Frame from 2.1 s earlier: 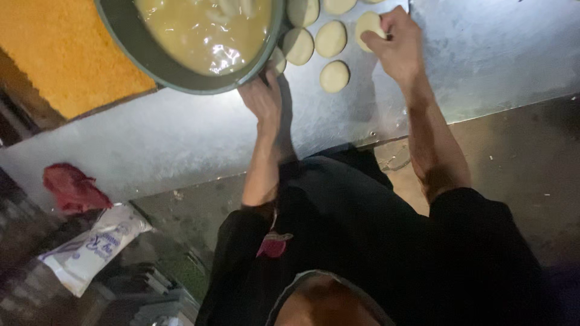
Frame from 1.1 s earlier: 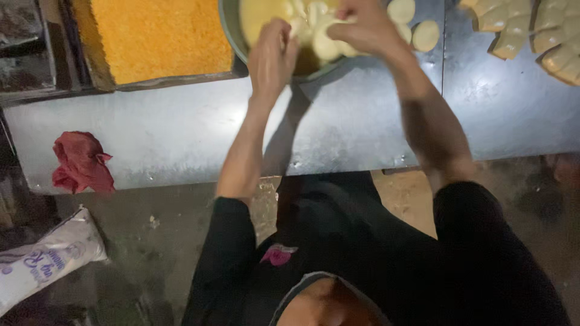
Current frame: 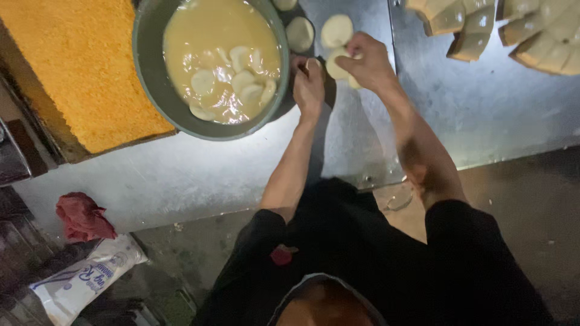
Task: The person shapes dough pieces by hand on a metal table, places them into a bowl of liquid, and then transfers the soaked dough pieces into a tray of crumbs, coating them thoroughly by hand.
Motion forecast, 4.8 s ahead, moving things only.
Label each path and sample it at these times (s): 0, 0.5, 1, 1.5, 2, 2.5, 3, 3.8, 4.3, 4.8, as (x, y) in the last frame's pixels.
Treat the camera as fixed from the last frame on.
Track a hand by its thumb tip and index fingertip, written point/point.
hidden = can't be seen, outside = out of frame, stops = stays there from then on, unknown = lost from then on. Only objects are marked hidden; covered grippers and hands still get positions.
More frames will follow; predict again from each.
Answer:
handful of dough rounds: (343, 65) (375, 72) (241, 25) hidden hidden hidden hidden hidden hidden hidden
handful of dough rounds: (313, 66) (344, 62) (205, 34) hidden hidden hidden hidden hidden hidden hidden
handful of dough rounds: hidden hidden hidden (291, 13) (303, 17) (223, 63) hidden hidden hidden hidden
handful of dough rounds: hidden hidden hidden hidden hidden hidden outside outside outside (293, 25)
left hand: (311, 63)/(301, 60) (342, 68)/(334, 67) (207, 41)/(204, 36) (287, 5)/outside (302, 26)/(301, 13) (224, 63)/(220, 48) (232, 51)/(228, 36) outside outside unknown
right hand: (339, 58)/(351, 44) (375, 69)/(385, 55) (243, 22)/(237, 8) outside unknown

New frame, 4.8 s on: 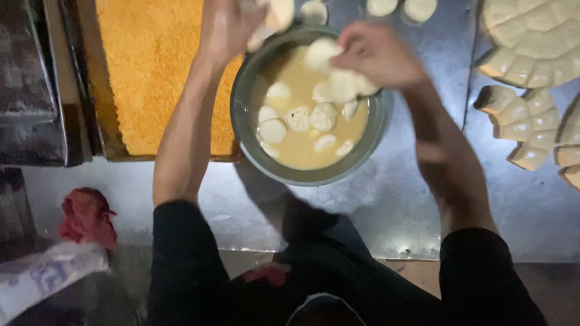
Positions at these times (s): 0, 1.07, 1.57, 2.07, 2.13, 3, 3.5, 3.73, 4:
handful of dough rounds: hidden (375, 6) (332, 7) (378, 150) (371, 150) hidden hidden hidden hidden
handful of dough rounds: hidden outside (299, 25) (329, 139) (328, 157) hidden hidden hidden hidden
handful of dough rounds: hidden outside outside (484, 1) (482, 3) (463, 23) outside (453, 7) (438, 70)
right hand: (335, 62)/(341, 51) outside outside (372, 151)/(367, 139) (368, 154)/(363, 143) (462, 19)/(480, 8) outside outside (438, 73)/(447, 53)

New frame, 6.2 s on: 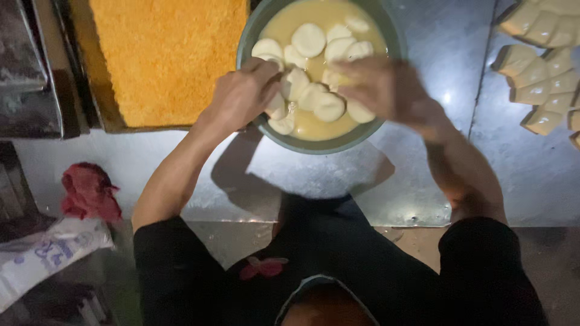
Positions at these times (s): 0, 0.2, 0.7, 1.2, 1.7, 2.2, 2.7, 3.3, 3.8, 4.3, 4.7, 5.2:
green plastic bowl: (322, 69) (322, 69) (322, 69) (322, 69) (309, 101) (327, 93) (324, 116) stops
handful of dough rounds: hidden hidden outside (296, 54) hidden hidden hidden hidden hidden hidden hidden hidden
left hand: (277, 87)/(274, 75) (266, 68)/(264, 56) outside (289, 52)/(279, 40) (272, 112)/(255, 114) (286, 115)/(278, 119) (306, 83)/(291, 75) (320, 71)/(323, 79) (327, 85)/(304, 77) (319, 73)/(323, 87) (315, 89)/(294, 79) (313, 75)/(319, 84)

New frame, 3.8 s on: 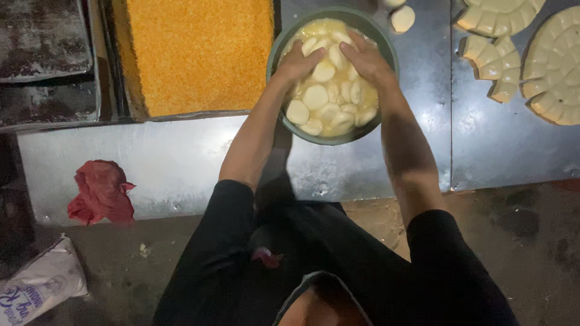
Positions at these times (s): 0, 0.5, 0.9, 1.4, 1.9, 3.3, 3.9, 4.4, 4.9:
heap of wet dough rounds: hidden hidden hidden hidden hidden (352, 26) outside hidden hidden
left hand: (326, 50)/(300, 41) (319, 36)/(318, 54) (315, 52)/(291, 41) (313, 37)/(316, 51) (317, 39)/(308, 30) (334, 3)/(341, 14) outside (323, 58)/(323, 52) (300, 28)/(298, 46)
right hand: (340, 45)/(348, 31) (357, 38)/(344, 59) (341, 44)/(347, 31) (364, 52)/(339, 37) (361, 38)/(362, 42) (371, 13)/(350, 12) outside (371, 21)/(375, 20) (343, 38)/(334, 44)

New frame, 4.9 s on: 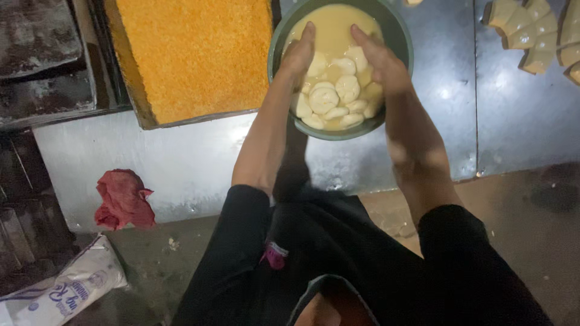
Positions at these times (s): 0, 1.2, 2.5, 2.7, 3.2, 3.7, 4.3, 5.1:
heap of wet dough rounds: (337, 81) (356, 53) hidden hidden hidden hidden hidden hidden
white dough round: outside outside (365, 6) (347, 12) (326, 40) hidden hidden hidden
white dough round: outside outside (390, 8) (369, 7) (370, 39) hidden hidden hidden
heap of wet dough rounds: hidden hidden hidden hidden hidden (336, 79) (361, 58) (228, 20)
left hand: (310, 26)/(310, 43) (357, 30)/(354, 26) outside (335, 6)/outside (308, 46)/(310, 30) (324, 25)/(324, 43) (354, 14)/(358, 23) outside
right hand: (359, 30)/(349, 37) (374, 38)/(350, 30) (393, 1)/(409, 10) (367, 12)/(379, 9) (369, 39)/(367, 24) (353, 37)/(346, 46) (382, 19)/(356, 22) outside

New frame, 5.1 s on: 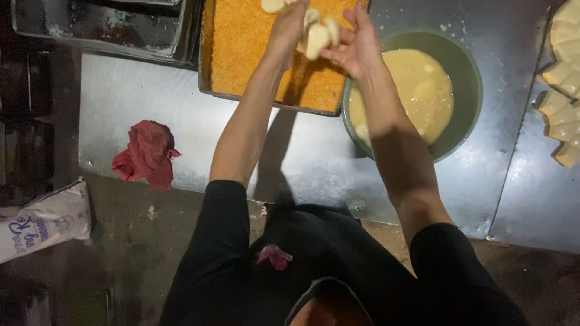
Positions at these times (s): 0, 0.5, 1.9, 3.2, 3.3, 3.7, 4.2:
heap of wet dough rounds: (318, 34) (303, 12) stops
heap of wet dough rounds: hidden hidden hidden (382, 95) (375, 95) (368, 89) (413, 71)
left hand: outside/(315, 9) (412, 77)/(398, 61) (405, 29)/(399, 13) (393, 66)/(371, 73) (388, 61)/(367, 72) (385, 48)/(377, 63) (433, 34)/(417, 29)
right hand: (362, 3)/(345, 9) (440, 79)/(437, 84) (418, 36)/(396, 30) (406, 63)/(401, 70) (403, 63)/(399, 69) (399, 55)/(387, 60) (440, 47)/(427, 29)

